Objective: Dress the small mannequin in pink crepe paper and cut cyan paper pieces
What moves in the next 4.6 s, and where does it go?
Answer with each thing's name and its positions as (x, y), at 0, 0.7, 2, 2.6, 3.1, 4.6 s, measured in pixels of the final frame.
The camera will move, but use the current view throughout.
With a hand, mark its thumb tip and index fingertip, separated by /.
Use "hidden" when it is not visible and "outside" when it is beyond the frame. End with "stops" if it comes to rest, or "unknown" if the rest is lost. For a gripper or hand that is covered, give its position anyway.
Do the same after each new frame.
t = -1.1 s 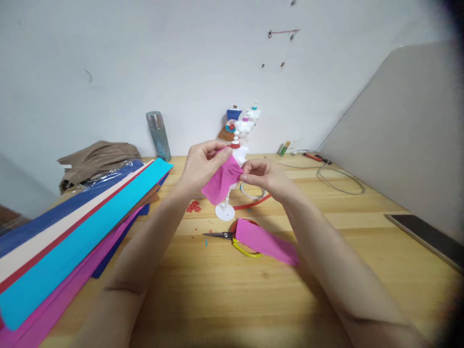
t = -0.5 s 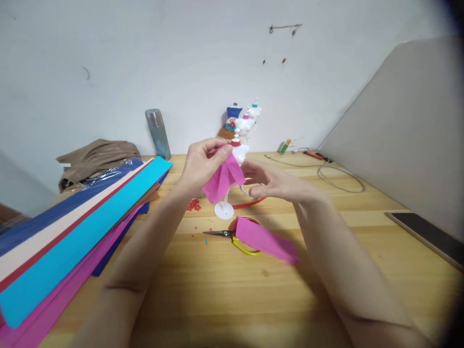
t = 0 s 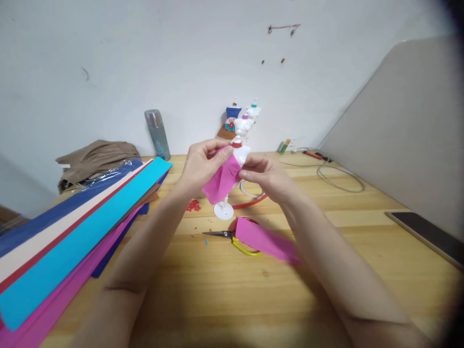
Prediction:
pink crepe paper piece: (223, 178) (220, 174) (234, 178) (238, 172) (237, 164) (231, 163)
small white mannequin with red collar: (233, 166) (233, 166) (241, 166) (247, 159) (243, 158) (239, 159)
left hand: (233, 147)/(235, 151) (211, 160)/(209, 151) (233, 163)/(224, 164) (229, 161)/(234, 168) (242, 168)/(238, 162) (223, 160)/(226, 167)
right hand: (234, 175)/(234, 168) (234, 172)/(235, 169) (243, 172)/(239, 171) (250, 166)/(247, 165) (246, 165)/(242, 161) (238, 164)/(239, 163)

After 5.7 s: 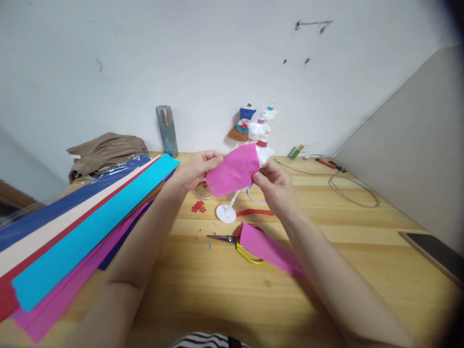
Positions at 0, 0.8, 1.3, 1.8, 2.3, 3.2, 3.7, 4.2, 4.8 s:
left hand: (229, 161)/(226, 164) (230, 163)/(232, 161) (234, 166)/(233, 166) (218, 163)/(219, 175) (220, 181)/(222, 179) (219, 167)/(218, 171) (214, 160)/(218, 171) (219, 160)/(225, 173) (225, 174)/(228, 168)

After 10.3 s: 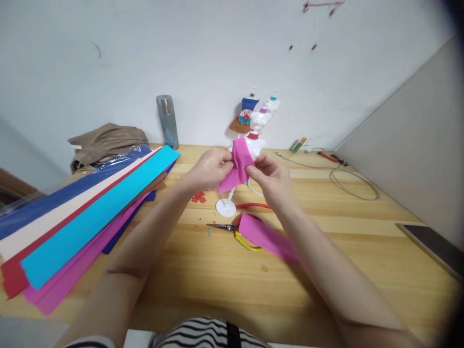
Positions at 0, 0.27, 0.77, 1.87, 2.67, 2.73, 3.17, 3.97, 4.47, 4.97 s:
pink crepe paper piece: (238, 165) (238, 165) (237, 166) (237, 164) (236, 164) (234, 164) (232, 167) (227, 163) (226, 160) (229, 159)
left hand: (229, 165)/(231, 175) (236, 166)/(233, 177) (238, 170)/(238, 174) (247, 167)/(239, 173) (246, 167)/(245, 164) (245, 167)/(243, 164) (248, 172)/(246, 163) (239, 164)/(234, 147) (242, 168)/(239, 159) (248, 171)/(240, 162)
right hand: (242, 168)/(250, 166) (241, 168)/(250, 166) (241, 166)/(248, 165) (242, 166)/(249, 163) (253, 159)/(250, 159) (252, 159)/(249, 158) (252, 158)/(252, 147) (252, 161)/(249, 147) (242, 166)/(246, 146) (243, 165)/(243, 163)

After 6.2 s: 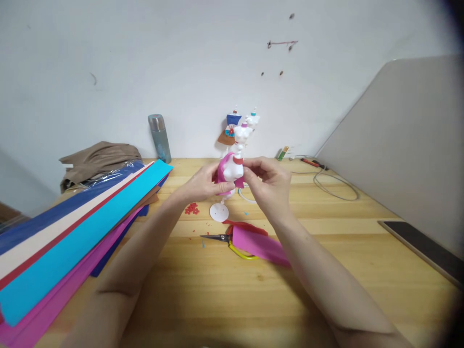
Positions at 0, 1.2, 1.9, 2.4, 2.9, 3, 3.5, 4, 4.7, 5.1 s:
pink crepe paper piece: (223, 172) (224, 171) (223, 167) (220, 164) (228, 166) (227, 169) (212, 184) (211, 183) (218, 178) (220, 176)
left hand: (237, 186)/(235, 174) (240, 184)/(239, 168) (236, 177)/(233, 164) (234, 176)/(228, 165) (244, 187)/(240, 165) (233, 175)/(233, 164) (223, 156)/(223, 157) (223, 148)/(224, 149) (215, 168)/(217, 173) (218, 177)/(222, 168)
right hand: (240, 166)/(238, 168) (243, 166)/(237, 166) (234, 170)/(236, 169) (231, 174)/(231, 176) (230, 173)/(238, 175) (229, 174)/(236, 175) (223, 179)/(228, 179) (224, 179)/(230, 179) stops

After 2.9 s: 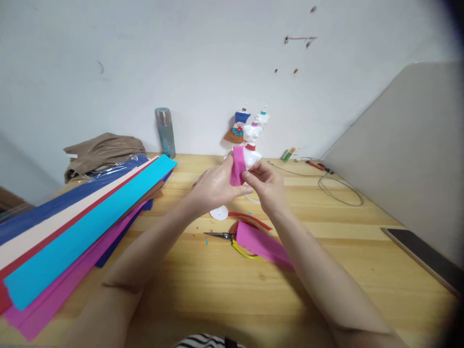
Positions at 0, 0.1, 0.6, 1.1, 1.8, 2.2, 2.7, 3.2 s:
pink crepe paper piece: (238, 165) (236, 168) (221, 182) (220, 182) (227, 176) (229, 175) (224, 178) (228, 176)
small white mannequin with red collar: (242, 167) (240, 168) (234, 172) (235, 172) (236, 170) stops
left hand: (253, 187)/(249, 164) (243, 174)/(242, 163) (235, 154)/(234, 156) (236, 147)/(236, 147) (225, 167)/(226, 171) (228, 175)/(231, 166) (224, 164)/(222, 167) (221, 172)/(222, 162)
right hand: (239, 172)/(247, 175) (238, 173)/(245, 174) (233, 178)/(237, 178) (234, 177)/(239, 178) (234, 176)/(240, 176) stops

